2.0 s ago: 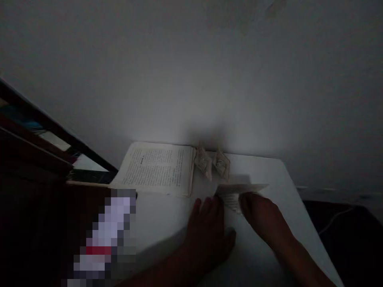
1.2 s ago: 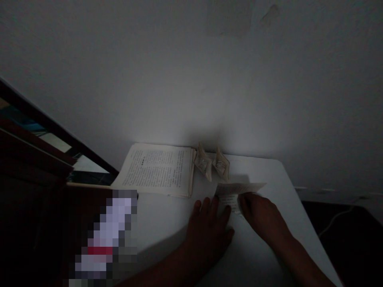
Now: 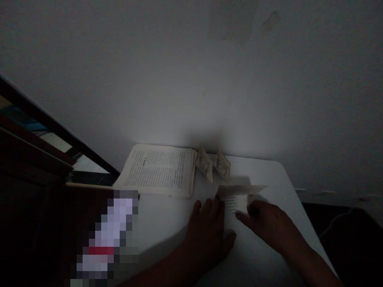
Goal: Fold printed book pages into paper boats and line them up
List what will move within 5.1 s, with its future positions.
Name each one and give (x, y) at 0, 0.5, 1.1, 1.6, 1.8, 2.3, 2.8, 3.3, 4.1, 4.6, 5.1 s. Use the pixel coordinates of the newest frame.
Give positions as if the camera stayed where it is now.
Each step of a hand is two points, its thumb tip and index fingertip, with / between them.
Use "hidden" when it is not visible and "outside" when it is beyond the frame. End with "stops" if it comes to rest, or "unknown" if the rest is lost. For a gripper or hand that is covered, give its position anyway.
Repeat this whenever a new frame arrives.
left hand: (235, 234)/(226, 205) (234, 234)/(228, 207) (233, 233)/(231, 208) (239, 236)/(234, 209) (240, 237)/(234, 209) (240, 237)/(233, 207) (235, 233)/(225, 202) (236, 234)/(229, 201) (230, 231)/(218, 201) (245, 251)/(240, 213) (242, 249)/(237, 212)
right hand: (240, 213)/(250, 218) (255, 226)/(259, 231) (237, 215)/(233, 205) (237, 215)/(234, 205) (237, 215)/(234, 204) (239, 214)/(234, 205) (239, 213)/(235, 205) (238, 213)/(230, 199) (238, 211)/(236, 198) (238, 211)/(235, 197) (245, 216)/(240, 202)

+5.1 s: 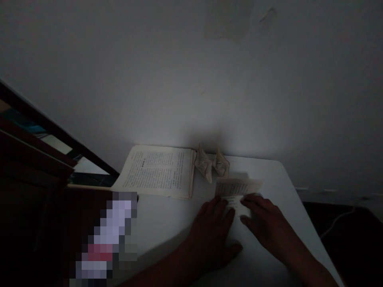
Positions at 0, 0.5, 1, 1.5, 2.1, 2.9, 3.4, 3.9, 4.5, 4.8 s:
partly folded printed book page: (238, 199) (241, 201) (243, 201) (241, 210) (236, 240) (233, 232) (236, 217) (232, 214) (229, 210) (228, 210)
left hand: (241, 251)/(237, 212) (240, 250)/(234, 212) (220, 207)/(215, 196) (215, 204)/(213, 187) (219, 214)/(221, 212) (212, 228)/(214, 227) (212, 223)/(210, 224) (209, 220)/(205, 223) stops
right hand: (244, 217)/(240, 202) (259, 228)/(251, 211) (255, 200)/(259, 185) (256, 203)/(254, 202) (256, 228)/(248, 229) (253, 240)/(241, 238) (249, 233)/(244, 230) (243, 224)/(241, 214) (239, 221)/(248, 196) (227, 222)/(256, 193)

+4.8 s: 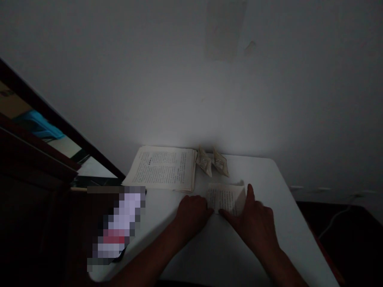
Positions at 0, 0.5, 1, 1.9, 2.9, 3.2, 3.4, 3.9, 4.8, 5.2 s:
partly folded printed book page: (226, 199) (225, 200) (227, 199) (227, 200) (230, 202) (223, 202) (219, 202) (223, 210) (219, 208) (220, 208)
left hand: (211, 210)/(204, 210) (213, 209)/(204, 210) (212, 210)/(204, 210) (212, 214)/(203, 210) (202, 201)/(199, 202) (201, 196)/(199, 200) (200, 196)/(198, 200) (204, 203)/(201, 206) (203, 210)/(200, 213) (204, 215)/(203, 215)
right hand: (225, 209)/(250, 183) (220, 208)/(249, 186) (230, 211)/(251, 187) (240, 211)/(249, 185) (251, 204)/(250, 188) (225, 219)/(217, 185) (218, 216)/(211, 184) (223, 212)/(216, 211) (221, 235)/(220, 237) (219, 233)/(215, 235)

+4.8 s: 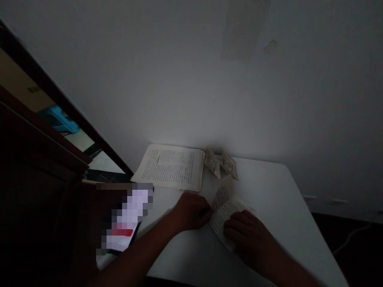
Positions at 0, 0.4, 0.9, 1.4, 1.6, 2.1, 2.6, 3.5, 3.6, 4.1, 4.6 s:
partly folded printed book page: (227, 211) (229, 211) (232, 209) (231, 207) (231, 206) (231, 205) (236, 202) stops
left hand: (211, 212)/(207, 214) (212, 217)/(210, 217) (208, 218)/(213, 216) (214, 212)/(210, 213) (214, 211)/(210, 212) (215, 208)/(211, 210) (230, 228)/(234, 217) (236, 234)/(233, 210) stops
right hand: (230, 240)/(229, 243) (227, 238)/(223, 239) (233, 222)/(239, 231) (234, 225)/(239, 233) (237, 218)/(240, 227) (236, 208)/(239, 217) (240, 205)/(241, 215) (241, 203)/(244, 215) (241, 203)/(245, 215) (243, 205)/(245, 214) (243, 203)/(245, 211)

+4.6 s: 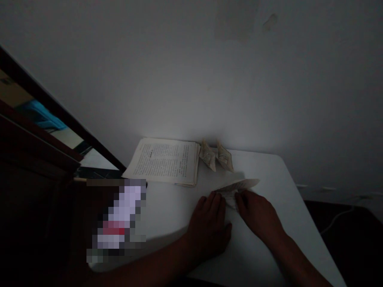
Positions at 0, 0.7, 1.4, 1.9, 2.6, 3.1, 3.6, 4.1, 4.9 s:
left hand: (230, 225)/(226, 201) (229, 225)/(222, 199) (229, 225)/(221, 198) (229, 226)/(222, 198) (229, 226)/(221, 196) (228, 226)/(218, 197) (230, 224)/(221, 195) (228, 224)/(219, 194) (224, 222)/(215, 195)

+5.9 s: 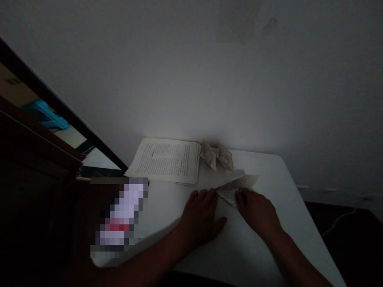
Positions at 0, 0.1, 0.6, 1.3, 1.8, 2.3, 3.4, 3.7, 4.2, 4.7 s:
partly folded printed book page: (233, 191) (233, 191) (233, 190) (233, 190) (236, 190) (235, 191) (239, 194) (239, 194) (237, 185) (237, 184)
left hand: (225, 221)/(220, 196) (225, 221)/(220, 196) (226, 220)/(222, 200) (224, 218)/(225, 202) (225, 220)/(223, 196) (225, 220)/(221, 193) (225, 221)/(221, 193) (225, 219)/(223, 196) (225, 220)/(223, 197) (227, 221)/(228, 199)
right hand: (238, 194)/(240, 201) (238, 194)/(240, 201) (238, 194)/(241, 202) (238, 194)/(240, 202) (232, 195)/(241, 203) (229, 200)/(241, 204) (250, 219)/(260, 225) (251, 218)/(257, 224) (231, 207)/(226, 196) (232, 207)/(225, 197)

